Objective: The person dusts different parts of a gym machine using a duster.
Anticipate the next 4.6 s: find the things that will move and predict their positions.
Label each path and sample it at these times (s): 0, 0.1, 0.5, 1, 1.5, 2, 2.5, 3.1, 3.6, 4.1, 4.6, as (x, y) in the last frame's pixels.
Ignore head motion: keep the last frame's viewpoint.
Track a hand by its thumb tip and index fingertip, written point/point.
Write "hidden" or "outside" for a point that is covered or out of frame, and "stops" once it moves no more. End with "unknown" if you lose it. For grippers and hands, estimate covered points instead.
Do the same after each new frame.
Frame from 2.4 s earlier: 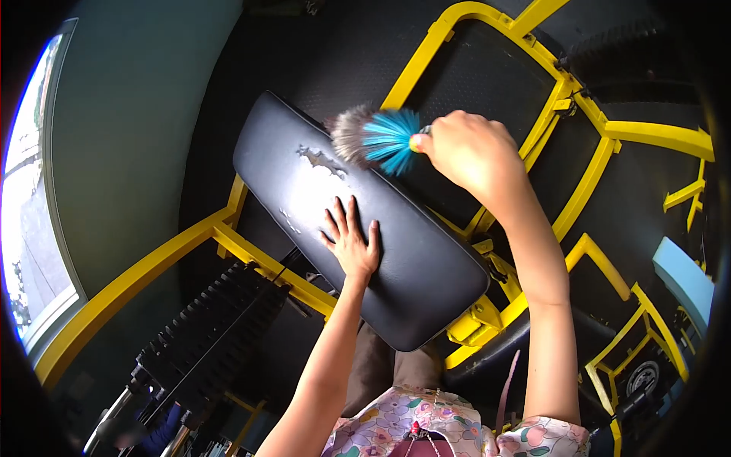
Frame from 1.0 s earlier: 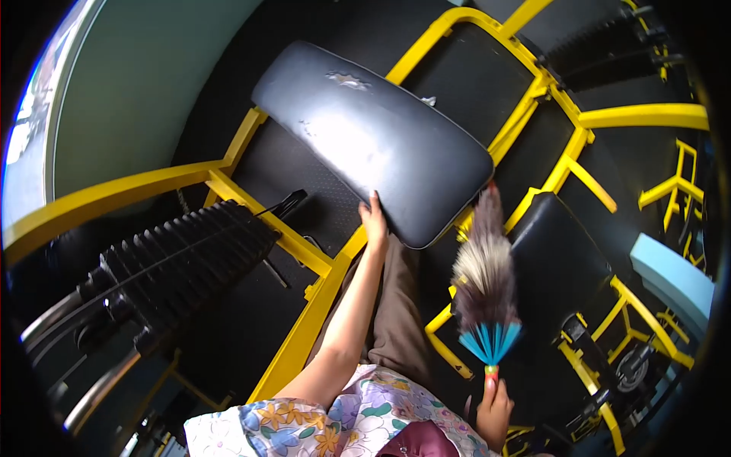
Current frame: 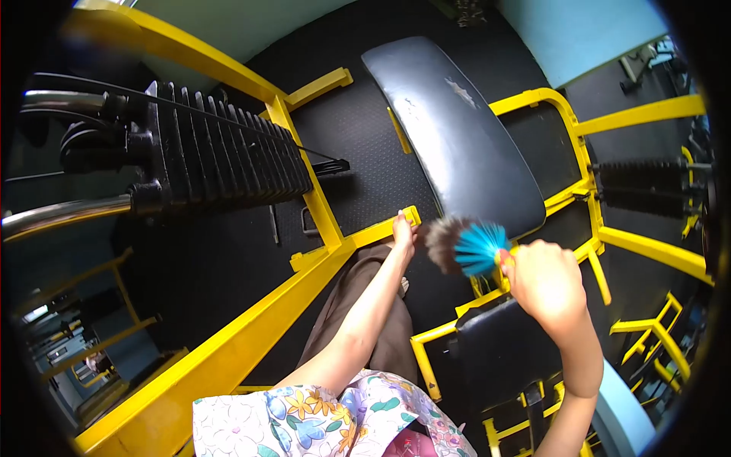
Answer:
feather duster with blue collar: (471, 247) (442, 180) (415, 163) (404, 122) (400, 111) (359, 40) (377, 22) (470, 33) (467, 38) (441, 18) outside
left hand: (400, 211)/(406, 215) (402, 219)/(408, 220) (445, 213)/(434, 207) (449, 212)/(438, 210) (445, 197)/(420, 173) (437, 167)/(413, 153) (429, 104)/(424, 91) (424, 91)/(435, 90) outside outside (218, 37)/(219, 43)
right hand: (513, 263)/(521, 270) (494, 201)/(497, 204) (440, 147)/(445, 142) (431, 115)/(448, 108) (437, 111)/(448, 114) (380, 45)/(391, 43) (416, 28)/(434, 34) (502, 64)/(510, 87) (415, 17)/(405, 31) (405, 11)/(402, 26) outside/(427, 8)

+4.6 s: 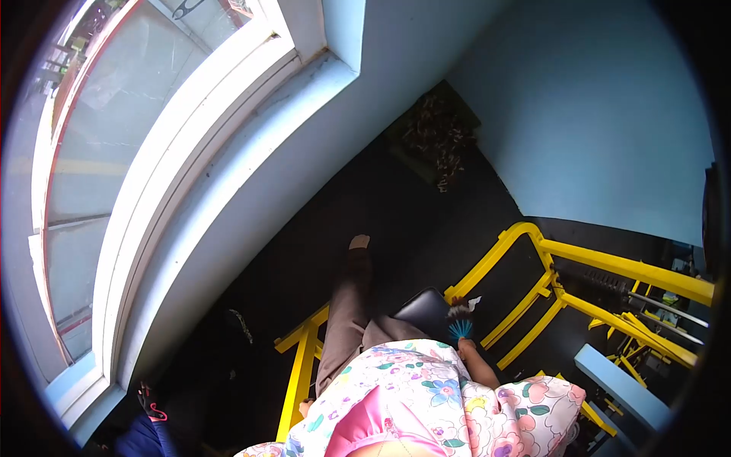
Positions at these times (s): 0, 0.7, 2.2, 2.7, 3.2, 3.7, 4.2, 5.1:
feather duster with blue collar: (460, 320) (484, 354) (405, 340) (422, 331) (439, 320) (440, 276) (456, 282) (467, 330)
left hand: (303, 398)/(304, 396) (455, 234)/(452, 231) (468, 349)/(475, 341) (467, 347)/(474, 338) (478, 358)/(482, 356) (478, 358)/(483, 357) (496, 289)/(499, 293) (491, 261)/(496, 269)
right hand: (461, 336)/(457, 348) (463, 363)/(447, 365) (412, 318)/(410, 308) (454, 308)/(455, 298) (474, 298)/(474, 293) (465, 246)/(460, 242) (444, 263)/(440, 262) (462, 317)/(456, 312)

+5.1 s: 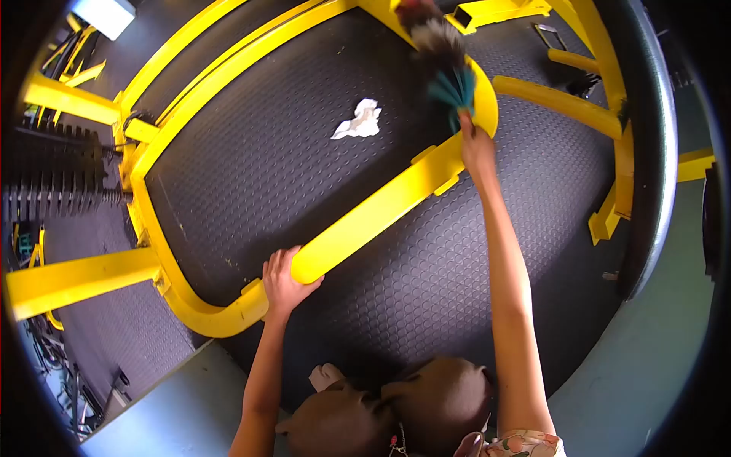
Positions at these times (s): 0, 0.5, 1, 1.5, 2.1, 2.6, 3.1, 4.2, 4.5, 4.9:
feather duster with blue collar: (442, 59) (410, 57) (476, 139) (408, 240) (403, 263) (236, 291) (160, 319) (188, 329) (177, 308) (195, 320)
left hand: (317, 276)/(300, 251) (315, 279)/(298, 252) (313, 276)/(297, 251) (317, 281)/(294, 253) (273, 313)/(236, 296) (267, 311)/(233, 302) (264, 308)/(233, 302) (263, 315)/(225, 301) (267, 311)/(236, 302) (245, 345)/(216, 331)
right hand: (465, 113)/(463, 131) (435, 104)/(438, 128) (507, 225)/(505, 240) (468, 331)/(475, 335) (504, 349)/(514, 321) (245, 284)/(275, 228) (144, 308)/(152, 273) (219, 307)/(212, 292) (217, 284)/(208, 272) (245, 304)/(233, 291)

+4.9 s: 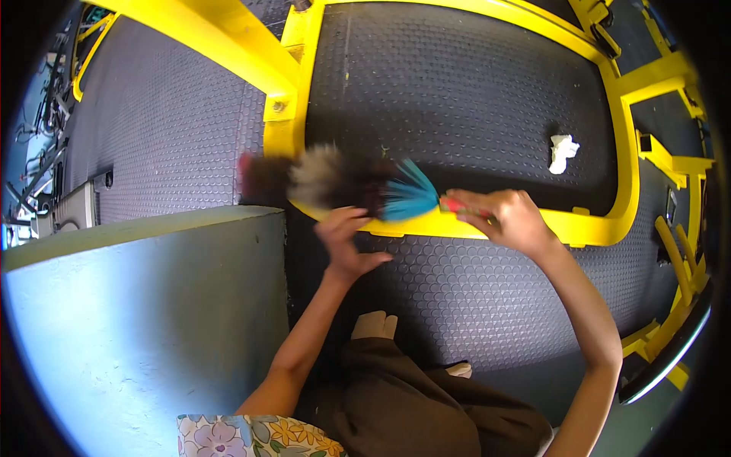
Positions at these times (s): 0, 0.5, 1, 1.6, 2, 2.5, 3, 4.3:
feather duster with blue collar: (348, 185) (443, 226) (443, 319) (525, 283) (585, 288) (608, 299) (626, 306) (651, 182)
left hand: (397, 259)/(363, 217) (335, 193)/(333, 176) (351, 197)/(358, 193) (362, 200)/(356, 194) (359, 199)/(355, 193) (359, 201)/(354, 193) (360, 202)/(355, 193) (401, 204)/(388, 194)
right hand: (460, 221)/(453, 197) (513, 309)/(520, 289) (531, 370)/(539, 350) (595, 339)/(601, 318) (635, 350)/(639, 338) (646, 361)/(652, 350) (653, 365)/(656, 358) (646, 221)/(646, 225)

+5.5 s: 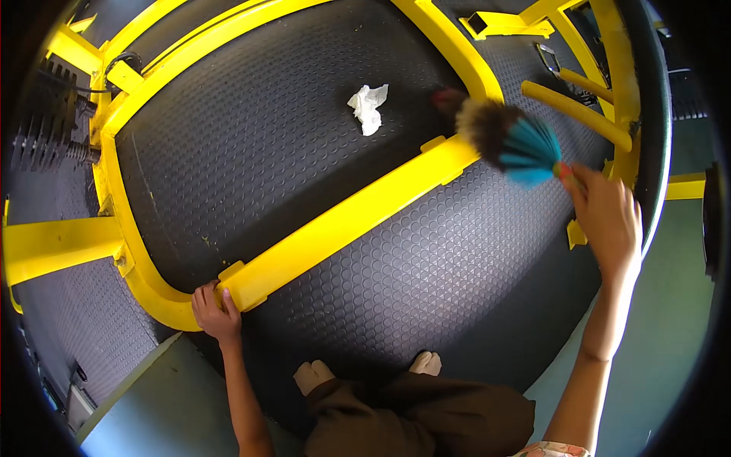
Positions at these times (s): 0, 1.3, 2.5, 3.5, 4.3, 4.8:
feather duster with blue collar: (505, 137) (107, 269) (138, 312) (217, 375) (570, 213) (514, 210)
left hand: (224, 287)/(215, 284) (225, 293)/(177, 282) (234, 287)/(220, 286) (223, 297)/(214, 295) (539, 122)/(551, 87) (548, 83)/(550, 84)
right hand: (571, 173)/(578, 173) (148, 245)/(154, 228) (215, 389)/(222, 385) (336, 378)/(339, 360) (538, 319)/(537, 318) (514, 320)/(518, 331)

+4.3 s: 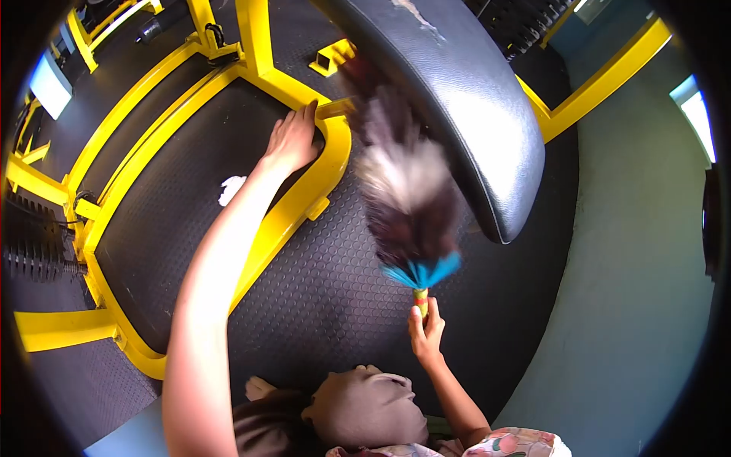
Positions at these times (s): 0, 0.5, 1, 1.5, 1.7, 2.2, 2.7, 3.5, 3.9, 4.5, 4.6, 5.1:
feather duster with blue collar: (405, 194) (368, 216) (379, 211) (409, 159) (385, 167) (491, 237) (496, 259) (440, 153) (298, 42) (351, 74) (366, 81) (255, 18)
left hand: (317, 140)/(312, 106) (322, 100)/(332, 97) (321, 93)/(326, 101) (325, 102)/(303, 80) (330, 98)/(315, 78) (347, 109)/(341, 100) (347, 110)/(341, 101) (334, 113)/(330, 101) stops
right hand: (411, 308)/(416, 307) (399, 315)/(411, 324) (394, 300)/(403, 311) (418, 255)/(429, 261) (404, 253)/(414, 257) (454, 339)/(453, 344) (447, 360)/(446, 362) (402, 304)/(405, 308) (317, 143)/(318, 162) (366, 198)/(364, 212) (380, 212)/(377, 225) (285, 103)/(286, 121)

